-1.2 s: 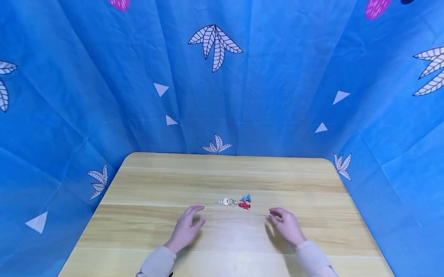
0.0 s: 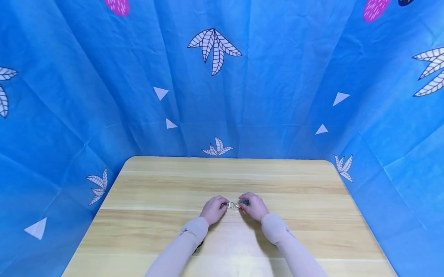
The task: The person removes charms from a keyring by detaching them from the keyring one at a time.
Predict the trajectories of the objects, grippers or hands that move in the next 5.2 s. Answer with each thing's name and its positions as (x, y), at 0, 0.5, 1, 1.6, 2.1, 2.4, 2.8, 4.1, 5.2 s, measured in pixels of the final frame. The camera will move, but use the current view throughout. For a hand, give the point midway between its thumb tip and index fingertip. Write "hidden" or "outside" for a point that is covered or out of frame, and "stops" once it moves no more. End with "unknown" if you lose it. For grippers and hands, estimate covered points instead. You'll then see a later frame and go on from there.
metal keyring with silver key: (230, 205) (232, 205) (231, 204) (233, 205) (233, 206) (233, 205) (234, 202) (238, 216) (238, 216)
blue charm with clasp: (246, 202) (244, 203) hidden hidden hidden hidden hidden hidden (250, 230)
red charm: (241, 208) hidden hidden hidden hidden (241, 214) (238, 209) (234, 225) (235, 223)
left hand: (226, 206) (230, 205) (231, 206) (231, 205) (230, 202) (230, 201) (231, 198) (235, 215) (235, 216)
right hand: (237, 203) (234, 205) (234, 206) (234, 207) (234, 208) (234, 207) (235, 204) (238, 217) (238, 219)

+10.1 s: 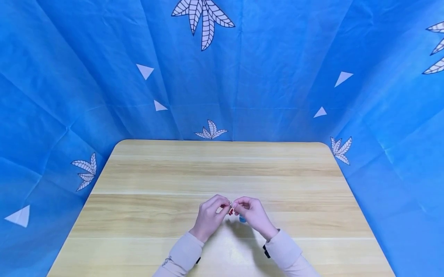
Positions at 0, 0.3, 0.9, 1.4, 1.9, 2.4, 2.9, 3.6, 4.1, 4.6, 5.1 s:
metal keyring with silver key: (231, 206) (232, 206) (231, 210) (231, 211) (232, 210) (231, 217) (231, 210) stops
left hand: (227, 205) (228, 207) (228, 207) (226, 210) (226, 210) (229, 216) (228, 210) (230, 209) (230, 209) (232, 211) (229, 213)

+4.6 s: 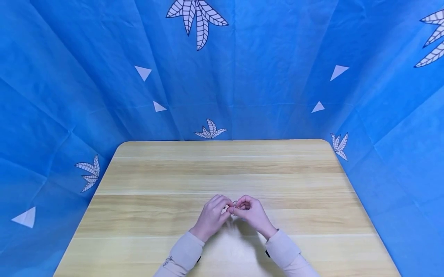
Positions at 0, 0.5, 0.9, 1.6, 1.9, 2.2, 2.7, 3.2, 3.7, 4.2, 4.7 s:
left hand: (231, 208) (228, 210) (226, 210) (226, 206) (225, 202) (227, 204) (226, 203) (224, 202) (229, 203) (225, 201) (222, 202)

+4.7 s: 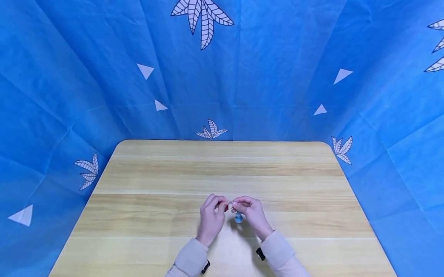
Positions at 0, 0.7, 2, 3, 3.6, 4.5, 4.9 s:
metal keyring with silver key: (230, 204) (231, 205) (230, 202) (220, 206) stops
blue charm with clasp: (239, 218) (238, 217) (240, 213) (262, 180) (264, 172) (257, 174) (257, 175)
red charm: (226, 209) (231, 210) (229, 206) (217, 211) stops
right hand: (230, 205) (231, 204) (236, 201) (262, 168) (264, 163) (259, 169) (260, 170)

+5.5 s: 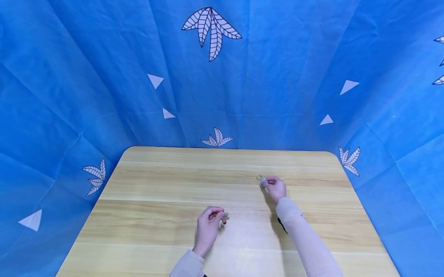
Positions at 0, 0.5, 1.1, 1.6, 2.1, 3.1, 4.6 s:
metal keyring with silver key: (226, 215) (227, 215) (227, 216) (228, 215) (233, 211) (233, 217) (235, 222)
red charm: (224, 221) (225, 221) (226, 222) (225, 222) (231, 218) (231, 220) (250, 221)
left hand: (221, 213) (222, 213) (223, 214) (223, 212) (228, 208) (230, 210) (229, 219)
right hand: (262, 182) (263, 186) (261, 186) (257, 185) (238, 208) (234, 220) (236, 222)

